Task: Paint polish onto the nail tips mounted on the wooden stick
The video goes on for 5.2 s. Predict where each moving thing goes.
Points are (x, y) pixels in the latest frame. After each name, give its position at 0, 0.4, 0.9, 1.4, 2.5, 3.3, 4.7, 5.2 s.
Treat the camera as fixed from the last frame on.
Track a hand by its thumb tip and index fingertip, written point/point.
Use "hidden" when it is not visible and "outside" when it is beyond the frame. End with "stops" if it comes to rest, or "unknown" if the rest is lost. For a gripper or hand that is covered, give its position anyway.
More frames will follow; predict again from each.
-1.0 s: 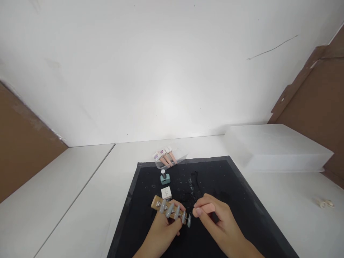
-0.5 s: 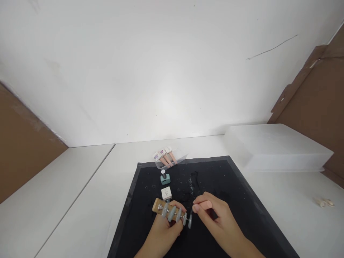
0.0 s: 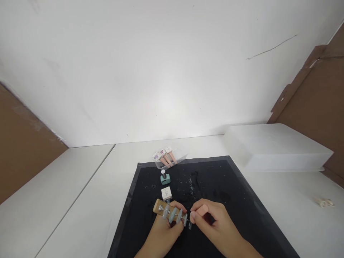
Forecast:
pink-handled nail polish brush: (199, 212) (201, 211) (201, 209) (201, 209) (202, 207) (199, 218) (203, 206) (201, 206)
right hand: (192, 211)/(196, 226) (194, 209)/(198, 226) (194, 206)/(198, 221) (195, 205)/(196, 219) (196, 204)/(198, 217) (193, 219)/(192, 228) (200, 206)/(197, 216) (198, 206)/(195, 216)

